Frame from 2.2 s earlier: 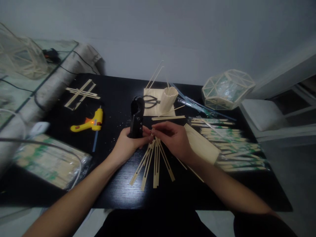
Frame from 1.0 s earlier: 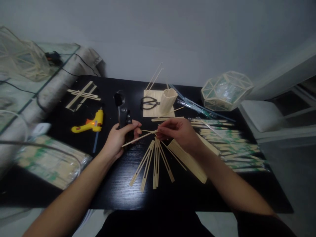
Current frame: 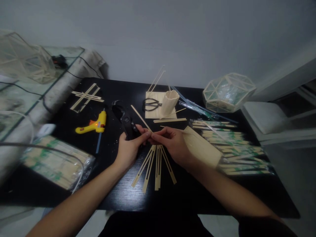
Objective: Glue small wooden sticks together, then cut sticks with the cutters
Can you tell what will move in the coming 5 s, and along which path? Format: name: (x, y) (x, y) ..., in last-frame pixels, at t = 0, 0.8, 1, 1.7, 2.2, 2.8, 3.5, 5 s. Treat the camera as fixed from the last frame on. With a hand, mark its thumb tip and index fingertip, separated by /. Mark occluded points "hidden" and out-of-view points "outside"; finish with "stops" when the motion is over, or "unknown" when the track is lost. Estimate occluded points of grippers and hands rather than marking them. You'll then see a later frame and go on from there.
black cutters: (126, 121) (132, 117) (132, 118) (132, 117) (131, 116) (132, 116) (125, 116) (129, 117)
thin wooden stick: (142, 120) (149, 130) (150, 129) (150, 129) (152, 127) (150, 126) (143, 120) (147, 124)
right hand: (151, 136)/(155, 136) (149, 151)/(148, 144) (149, 148)/(146, 145) (149, 149)/(146, 147) (150, 147)/(148, 144) (150, 149)/(147, 146) (150, 138)/(148, 140) (148, 146)/(152, 139)

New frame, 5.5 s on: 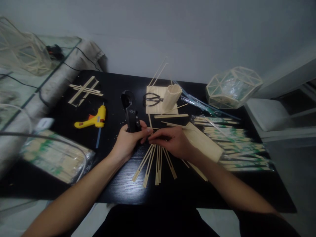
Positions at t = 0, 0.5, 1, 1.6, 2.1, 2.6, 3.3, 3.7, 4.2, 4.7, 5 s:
black cutters: (130, 113) (129, 111) (133, 111) (130, 111) (130, 112) (132, 113) (144, 122) (148, 129) (151, 135) stops
thin wooden stick: (150, 120) (152, 120) (150, 119) (147, 116) (147, 116) (146, 115) (161, 111) (152, 112) (149, 119) stops
left hand: (153, 129)/(146, 127) (152, 129)/(149, 127) (154, 131)/(149, 128) (153, 131)/(146, 127) (154, 132)/(145, 129) (153, 128)/(147, 128) (137, 131)/(146, 119) (142, 136)/(152, 126) (144, 137)/(154, 130) (143, 137)/(151, 134) (142, 137)/(149, 135)
right hand: (149, 143)/(147, 140) (151, 142)/(150, 138) (150, 143)/(148, 141) (150, 144)/(150, 141) (148, 138)/(146, 140) (151, 136)/(149, 142) (165, 132)/(163, 138) (162, 139)/(162, 144) (164, 145)/(164, 150) stops

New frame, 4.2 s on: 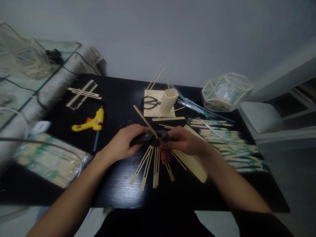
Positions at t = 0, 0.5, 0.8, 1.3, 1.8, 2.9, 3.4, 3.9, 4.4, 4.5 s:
black cutters: (148, 138) (148, 138) (149, 137) (145, 129) (142, 124) (148, 129) (149, 130) (148, 136) (149, 137) (150, 139)
thin wooden stick: (146, 122) (147, 121) (147, 120) (138, 111) (143, 108) (147, 111) (148, 113) (145, 117) (154, 122) (158, 124)
left hand: (141, 140)/(151, 133) (141, 140)/(148, 136) (140, 140)/(146, 138) (139, 133)/(142, 130) (145, 129)/(137, 134) (150, 134)/(140, 139) (149, 136)/(142, 139) (149, 142)/(144, 143) (150, 142)/(144, 141) (152, 144)/(146, 141)
right hand: (161, 147)/(161, 152) (159, 147)/(161, 152) (159, 146)/(160, 152) (159, 142)/(159, 147) (165, 138)/(170, 143) (157, 129)/(155, 135) (157, 132)/(161, 141) (159, 138)/(158, 147) (161, 144)/(155, 134) (161, 134)/(156, 130)

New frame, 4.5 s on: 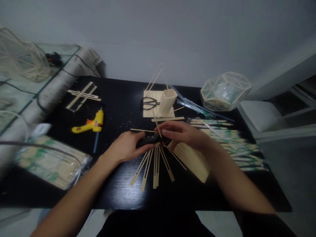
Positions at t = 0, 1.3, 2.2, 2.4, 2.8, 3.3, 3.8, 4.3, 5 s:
black cutters: (150, 140) (136, 117) (126, 113) (127, 113) (129, 112) (126, 112) (124, 114) (133, 123) (144, 124)
thin wooden stick: (157, 124) (151, 125) (143, 133) (143, 134) (144, 134) (144, 133) (144, 132) (150, 129) (156, 120)
left hand: (152, 144)/(146, 141) (144, 127)/(140, 134) (143, 125)/(140, 129) (143, 125)/(140, 129) (144, 126)/(142, 130) (142, 124)/(143, 126) (141, 124)/(143, 125) (145, 129)/(145, 135) (140, 132)/(141, 125)
right hand: (160, 135)/(156, 131) (152, 135)/(155, 138) (150, 144)/(152, 139) (149, 143)/(150, 138) (149, 143)/(148, 138) (147, 148)/(148, 147) (148, 149)/(150, 135) (153, 135)/(157, 130) (157, 127)/(159, 123)

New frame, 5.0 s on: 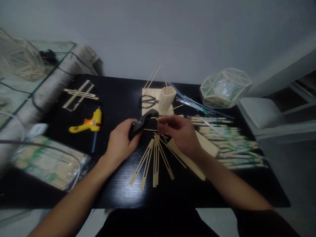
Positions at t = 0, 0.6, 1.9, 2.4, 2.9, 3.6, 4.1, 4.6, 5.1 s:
black cutters: (142, 123) (147, 127) (142, 120) (141, 123) (136, 121) (139, 123) (134, 120) (118, 119) (121, 122)
thin wooden stick: (155, 118) hidden hidden (156, 126) (148, 127) (154, 127) (152, 127) (145, 119) (141, 121)
left hand: (139, 131)/(139, 124) (140, 134)/(140, 127) (149, 129)/(146, 139) (155, 135)/(152, 136) (150, 131)/(149, 133) (151, 134)/(150, 136) (149, 131)/(148, 132) (146, 130)/(133, 130) (148, 131)/(136, 131)
right hand: (156, 125)/(158, 122) (155, 125)/(158, 125) (154, 127)/(154, 125) (156, 123)/(158, 123) (158, 122)/(160, 116) (155, 126)/(159, 119) (158, 122)/(161, 119) (157, 123)/(160, 122) (148, 135)/(154, 134)

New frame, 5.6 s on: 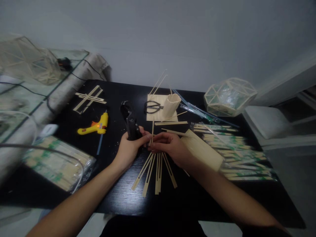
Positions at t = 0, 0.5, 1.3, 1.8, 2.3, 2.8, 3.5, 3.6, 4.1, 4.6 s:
black cutters: (130, 122) (131, 122) (138, 121) (136, 122) (138, 124) (143, 137) (146, 144) (146, 145) (138, 130) (143, 125)
thin wooden stick: (153, 132) (154, 134) (156, 134) (154, 134) (157, 131) (159, 130) (160, 129) (160, 129) (158, 132) (156, 132)
left hand: (153, 136)/(143, 133) (152, 136)/(144, 133) (154, 140)/(147, 136) (154, 139)/(147, 135) (156, 140)/(150, 135) (156, 148)/(153, 136) (152, 148)/(153, 138) (152, 148)/(153, 138) (155, 141)/(150, 138) (157, 143)/(150, 139)
right hand: (150, 145)/(152, 141) (149, 145)/(148, 146) (148, 149)/(148, 150) (149, 146)/(155, 143) (153, 144)/(160, 137) (157, 143)/(162, 133) (157, 145)/(163, 133) (157, 145)/(163, 133) (154, 145)/(162, 133) (152, 148)/(159, 136)

